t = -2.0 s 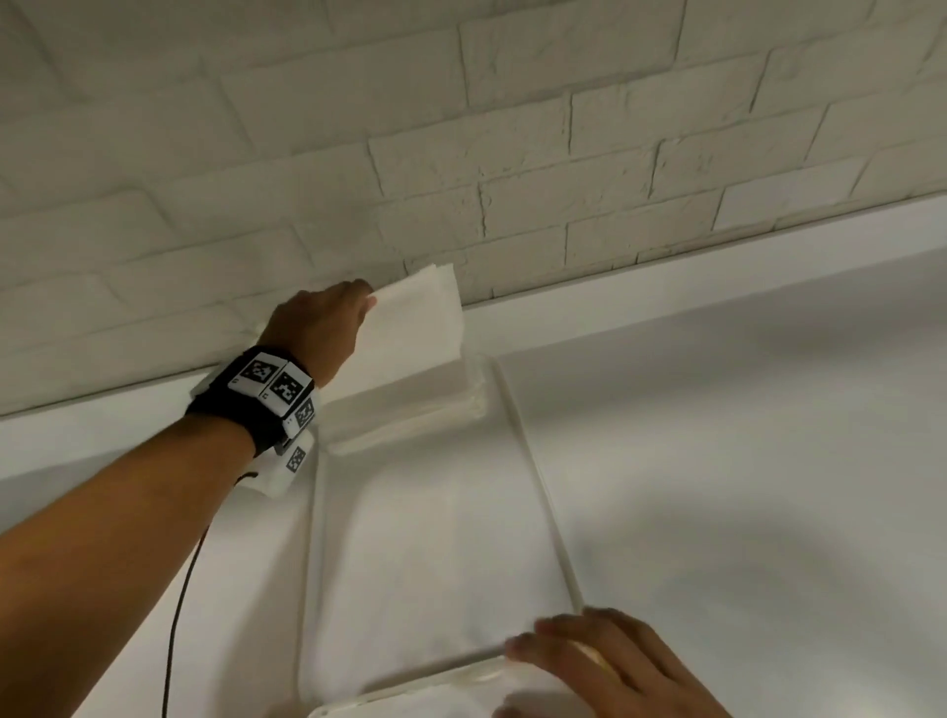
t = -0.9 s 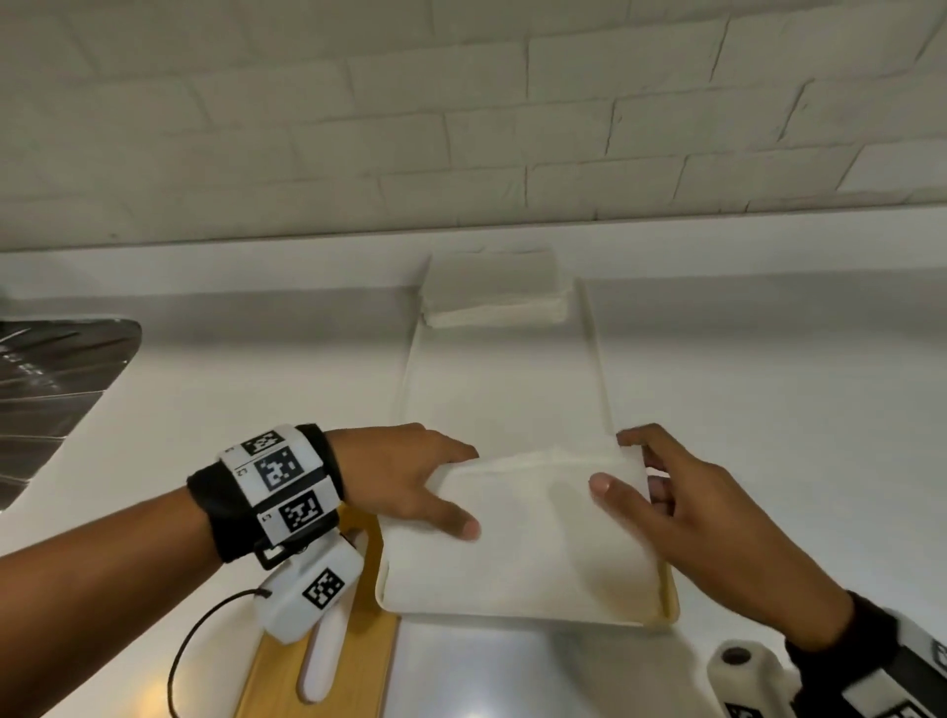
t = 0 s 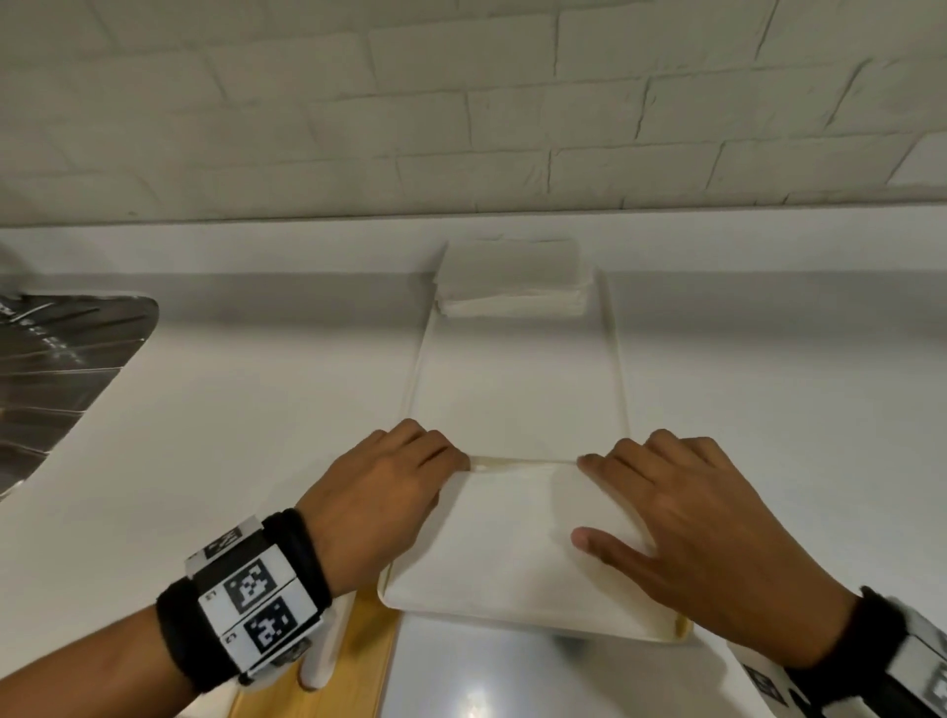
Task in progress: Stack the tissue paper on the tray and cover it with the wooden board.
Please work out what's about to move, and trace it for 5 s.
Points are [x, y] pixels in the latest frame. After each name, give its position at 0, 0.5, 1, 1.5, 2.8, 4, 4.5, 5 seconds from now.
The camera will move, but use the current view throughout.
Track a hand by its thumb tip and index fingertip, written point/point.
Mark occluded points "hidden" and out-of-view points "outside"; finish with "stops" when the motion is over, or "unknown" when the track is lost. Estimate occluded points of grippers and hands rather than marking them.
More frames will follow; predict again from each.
slotted wooden board: [337, 651] [337, 651] [335, 636] [192, 586] [539, 549] [529, 550] [538, 556] [538, 556]
left hand: [430, 487]/[463, 470] [438, 515]/[447, 492] [380, 661]/[349, 574] [272, 646]/[206, 560] [456, 631]/[499, 445] [478, 589]/[480, 489] [479, 564]/[484, 539] [493, 543]/[478, 537]
right hand: [583, 526]/[596, 484] [597, 616]/[570, 528] [598, 596]/[564, 535] [584, 566]/[559, 525] [626, 677]/[574, 484] [584, 578]/[544, 534] [571, 563]/[566, 546] [578, 561]/[587, 562]

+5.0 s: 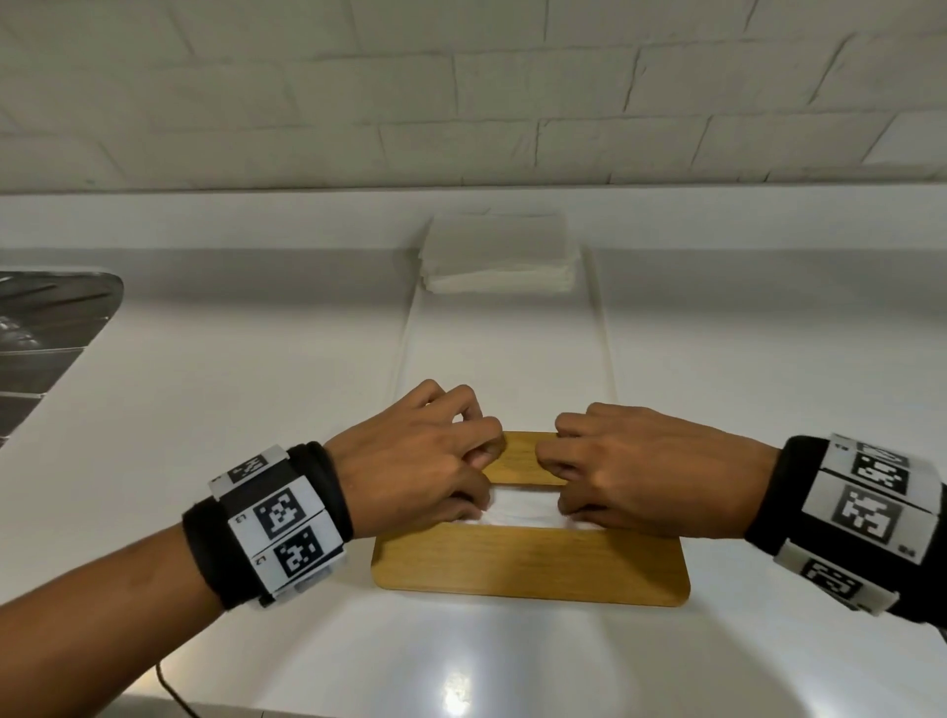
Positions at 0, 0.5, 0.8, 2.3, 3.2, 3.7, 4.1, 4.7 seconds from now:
left hand: [488, 513]/[473, 507] [478, 488]/[477, 495] [481, 492]/[479, 497] [511, 476]/[495, 473] [487, 499]/[497, 503] [497, 500]/[486, 499] [484, 508]/[480, 488] [498, 513]/[466, 489]
right hand: [572, 526]/[581, 528] [550, 522]/[561, 524] [560, 503]/[575, 513] [564, 475]/[541, 478] [590, 507]/[588, 525] [597, 515]/[598, 532] [574, 487]/[583, 491] [565, 543]/[566, 499]

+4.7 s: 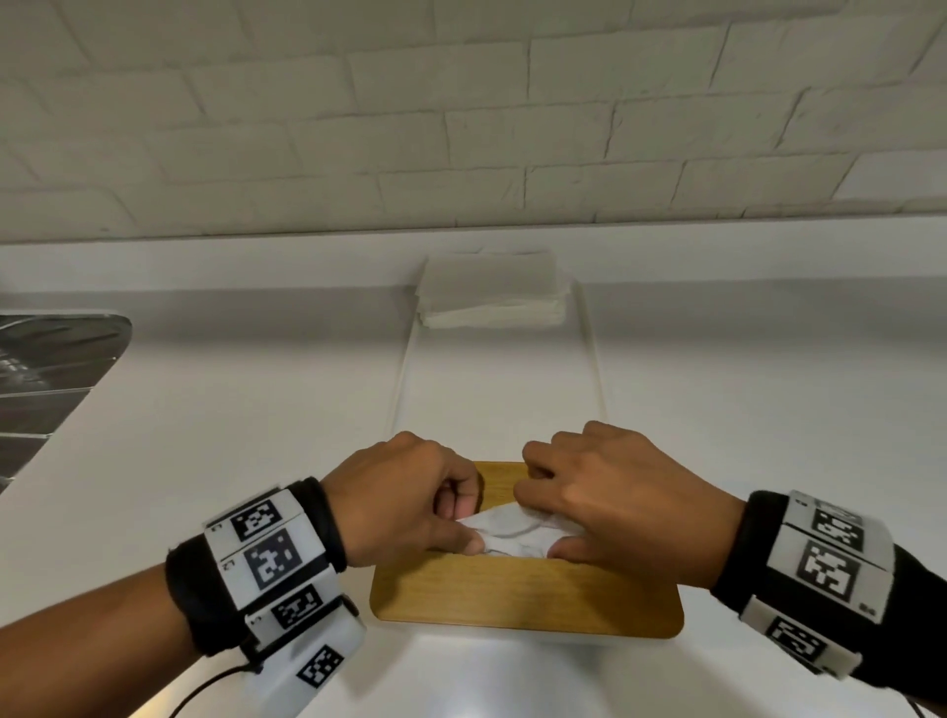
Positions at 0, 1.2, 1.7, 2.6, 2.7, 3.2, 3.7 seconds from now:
white tissue paper bundle: [518, 531] [522, 520] [520, 516] [491, 508] [483, 512] [484, 511] [517, 512]
left hand: [491, 547]/[460, 523] [439, 466]/[438, 474] [435, 481]/[435, 493] [435, 472]/[436, 491] [437, 474]/[435, 491] [438, 469]/[434, 490] [423, 464]/[413, 485]
right hand: [559, 575]/[558, 531] [577, 497]/[583, 507] [609, 481]/[596, 491] [522, 549]/[511, 557] [521, 543]/[512, 554] [527, 520]/[502, 518] [633, 488]/[587, 500]

